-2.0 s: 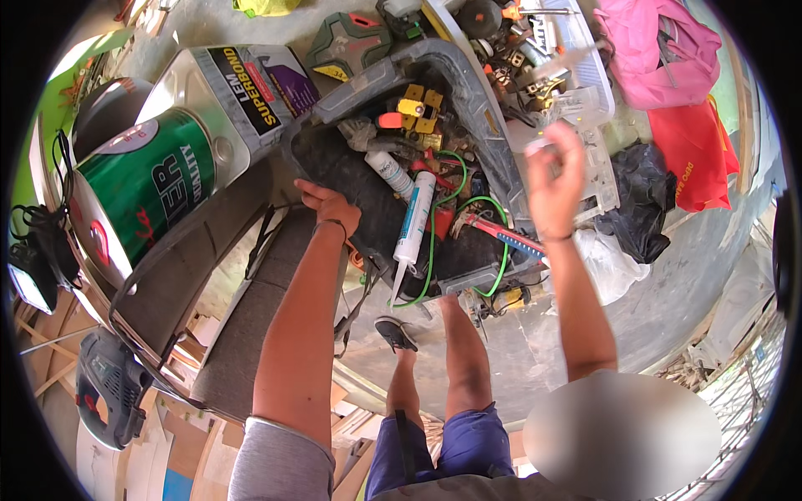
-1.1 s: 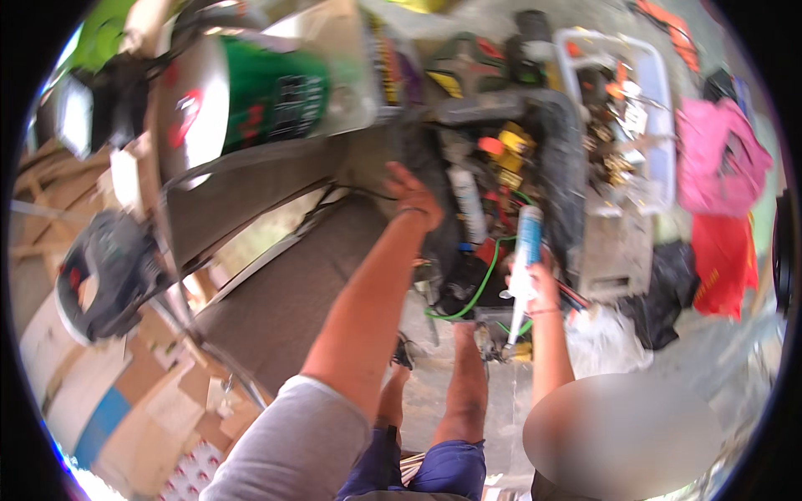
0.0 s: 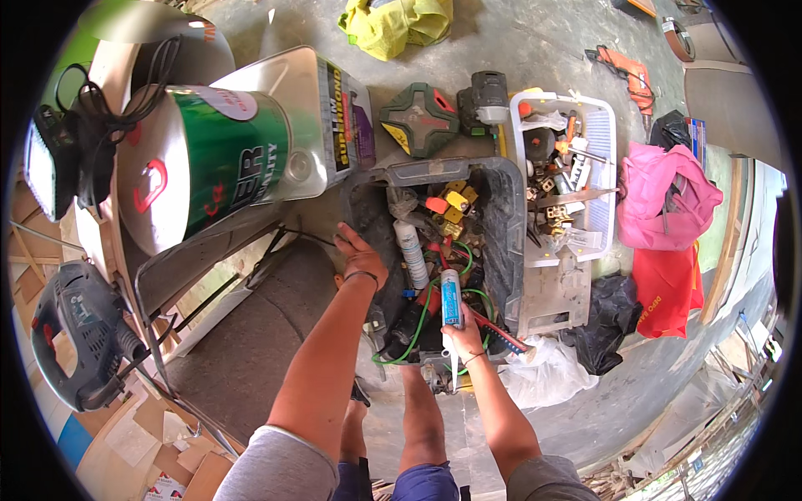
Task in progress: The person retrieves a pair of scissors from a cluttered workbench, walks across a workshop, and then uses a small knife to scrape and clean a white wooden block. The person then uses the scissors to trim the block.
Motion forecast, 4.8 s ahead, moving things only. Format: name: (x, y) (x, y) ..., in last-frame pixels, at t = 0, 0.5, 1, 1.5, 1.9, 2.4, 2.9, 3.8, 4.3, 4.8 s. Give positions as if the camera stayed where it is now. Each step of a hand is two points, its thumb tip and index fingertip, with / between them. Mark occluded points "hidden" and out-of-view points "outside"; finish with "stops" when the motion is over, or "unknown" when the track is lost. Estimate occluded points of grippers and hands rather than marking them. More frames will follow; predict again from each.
white and blue sealant tube: (451, 304) (483, 265) (480, 221) stops
worn white-grey sealant tube: (411, 252) (411, 252) (411, 252) (411, 252) (411, 252) (409, 238) (400, 230) (410, 244) (408, 238) (408, 238)
black and orange utility knife: (435, 204) (435, 204) (435, 204) (435, 204) (435, 204) (435, 204) (435, 204) (435, 204) (429, 246) (428, 253)
crumpled grey plastic wrapper: (401, 202) (401, 202) (401, 202) (401, 202) (401, 202) (401, 202) (396, 235) (407, 263) stops
left hand: (369, 268)/(349, 244) (365, 258)/(347, 225) (365, 266)/(350, 242) (368, 263)/(341, 222) (372, 265)/(348, 226) (373, 262)/(331, 223) (366, 262)/(325, 221) (372, 264)/(336, 226) (357, 259)/(334, 223) (363, 261)/(322, 223)
right hand: (442, 328)/(457, 305) (501, 267)/(484, 263) (401, 315)/(407, 298) (407, 327)/(414, 317) (409, 326)/(415, 318) (405, 245)/(429, 221) (390, 253)/(408, 231) (421, 270)/(427, 245) (417, 262)/(423, 252) (419, 222)/(419, 217)

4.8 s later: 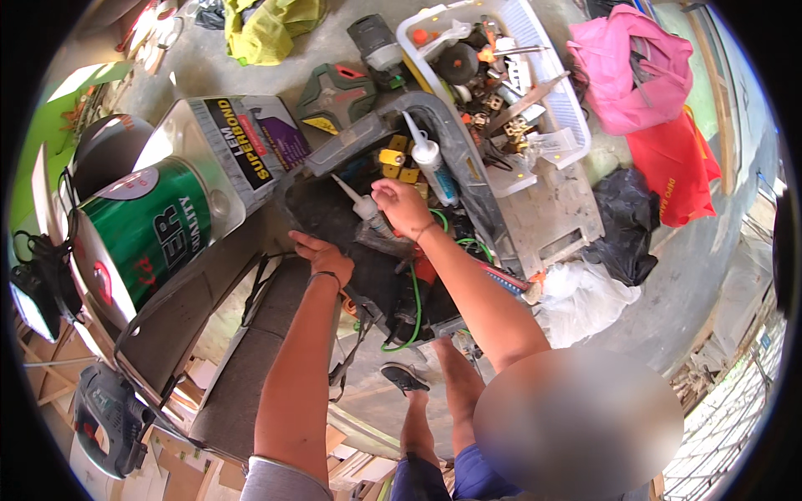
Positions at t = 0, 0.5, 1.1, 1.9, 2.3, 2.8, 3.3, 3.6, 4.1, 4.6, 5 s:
blue-handled scissors: hidden hidden (368, 181) (415, 336) (397, 250) (378, 194) (408, 226) (436, 274) (494, 376) (508, 396) (504, 421)
black and orange utility knife: (400, 223) (403, 230) (403, 230) (403, 230) (403, 230) (411, 244) (423, 264) (432, 300) (498, 393) (506, 412) (495, 432)
left hand: (341, 257)/(286, 238) (340, 258)/(284, 237) (338, 258)/(283, 239) (338, 256)/(281, 235) (337, 255)/(279, 236) (335, 256)/(277, 235) (333, 255)/(275, 234) (332, 253)/(275, 232) (331, 249)/(276, 229) (317, 235)/(270, 218) (375, 276)/(347, 252)
right hand: (372, 196)/(372, 192) (325, 173)/(322, 173) (364, 204)/(364, 197) (427, 356)/(438, 353) (408, 274)/(414, 274) (390, 228)/(399, 216) (412, 270)/(428, 257) (427, 318)/(446, 306) (495, 407)/(506, 392) (501, 423)/(511, 419) (486, 440)/(492, 442)

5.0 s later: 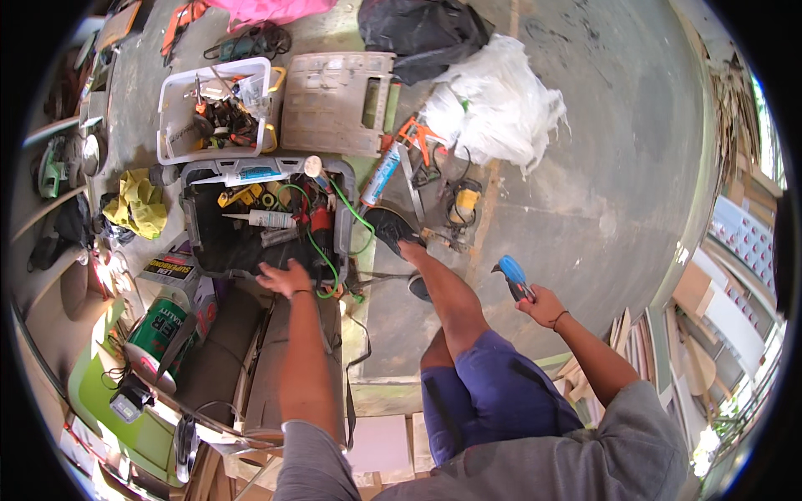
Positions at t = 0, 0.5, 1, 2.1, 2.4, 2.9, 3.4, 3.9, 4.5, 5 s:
blue-handled scissors: (515, 274) (472, 436) (612, 443) (765, 229) (718, 189) (727, 84) hidden hidden hidden hidden
black and orange utility knife: (521, 292) (482, 408) (428, 412) (606, 184) (655, 91) (676, 9) hidden hidden hidden hidden
left hand: (292, 259)/(260, 262) (436, 406)/(472, 384) (445, 407)/(436, 406) (611, 197)/(595, 185) (636, 124)/(621, 117) (682, 20)/(676, 18) outside unknown
right hand: (517, 307)/(531, 303) (500, 443)/(507, 427) (615, 452)/(621, 441) (768, 236)/(767, 231) (716, 190)/(712, 192) (702, 135)/(701, 141) unknown

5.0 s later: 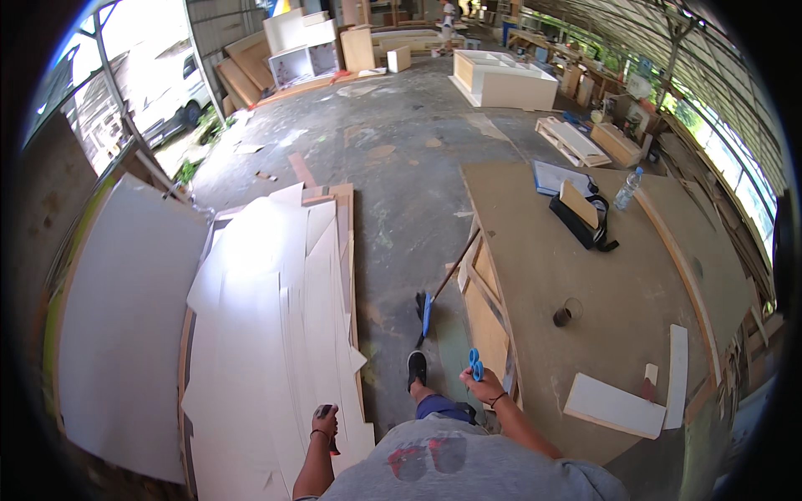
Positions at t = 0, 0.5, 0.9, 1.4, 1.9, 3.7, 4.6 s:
blue-handled scissors: (475, 366) (411, 215) (427, 216) (426, 142) (425, 101) (431, 68) (436, 67)
black and orange utility knife: (327, 422) (314, 308) (312, 245) hidden hidden (382, 71) (403, 49)
left hand: (338, 407)/(335, 416) (364, 312)/(364, 320) (326, 238)/(326, 244) (364, 166)/(362, 170) (380, 128)/(378, 130) (385, 71)/(384, 71) (407, 50)/(405, 50)
right hand: (459, 375)/(461, 377) (405, 217)/(408, 222) (423, 218)/(429, 224) (446, 201)/(450, 209) (421, 101)/(422, 105) (430, 67)/(431, 69) (433, 66)/(434, 67)

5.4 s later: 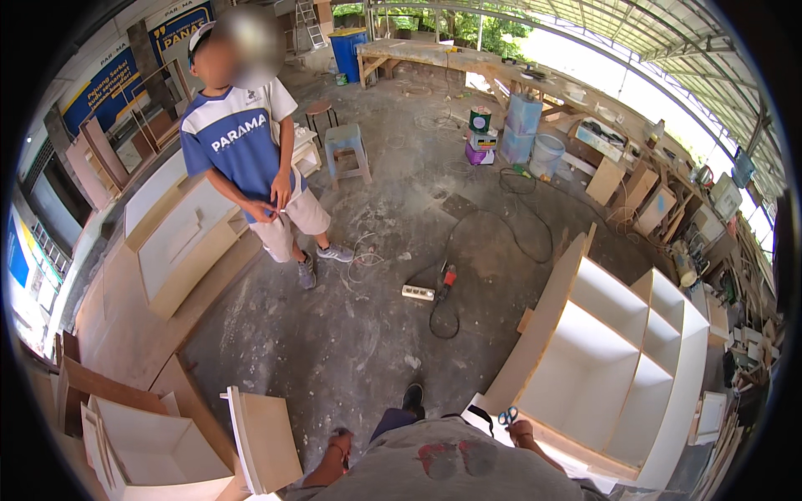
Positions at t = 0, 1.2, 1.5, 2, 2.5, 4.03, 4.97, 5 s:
blue-handled scissors: (509, 417) (537, 259) (541, 247) (546, 229) (569, 205) (548, 164) stops
black and orange utility knife: (341, 445) (438, 271) (447, 250) (459, 222) (491, 177) (490, 176) (498, 171) (498, 170)
left hand: (352, 433)/(350, 442) (447, 272)/(442, 280) (462, 247)/(458, 257) (465, 218)/(464, 225) (497, 176)/(495, 182) (495, 174)/(497, 179) (503, 169)/(502, 174) (503, 168)/(502, 173)
right hand: (502, 429)/(510, 430) (543, 274)/(545, 274) (547, 274)/(549, 277) (553, 237)/(556, 236) (574, 212)/(575, 213) (555, 166)/(557, 168) stops

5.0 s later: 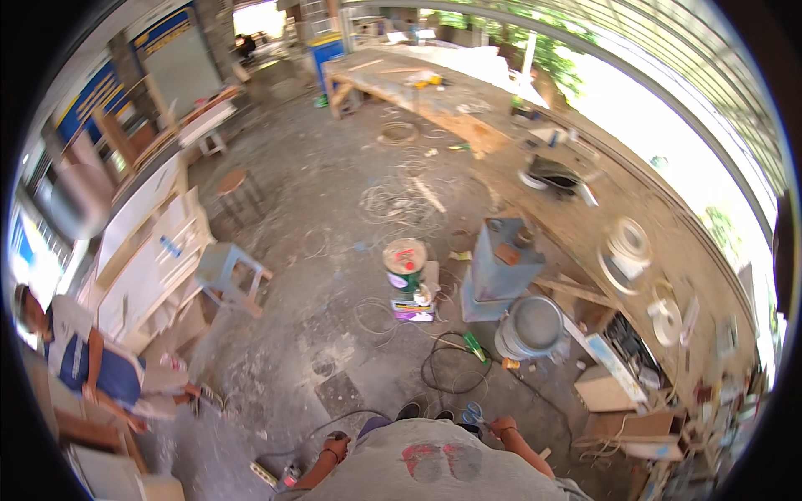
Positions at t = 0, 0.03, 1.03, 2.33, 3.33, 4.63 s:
blue-handled scissors: (474, 415) (473, 415) (472, 415) (382, 332) (335, 204) (377, 132)
black and orange utility knife: (337, 441) (337, 440) hidden (305, 406) (282, 279) (376, 125)
left hand: (351, 439)/(347, 445) (351, 437)/(347, 444) (351, 428)/(346, 432) (311, 398)/(316, 411) (288, 267)/(290, 276) (382, 126)/(381, 128)
right hand: (487, 427)/(488, 430) (487, 427)/(488, 429) (484, 431)/(483, 430) (405, 335)/(405, 335) (355, 212)/(357, 212) (440, 106)/(448, 109)

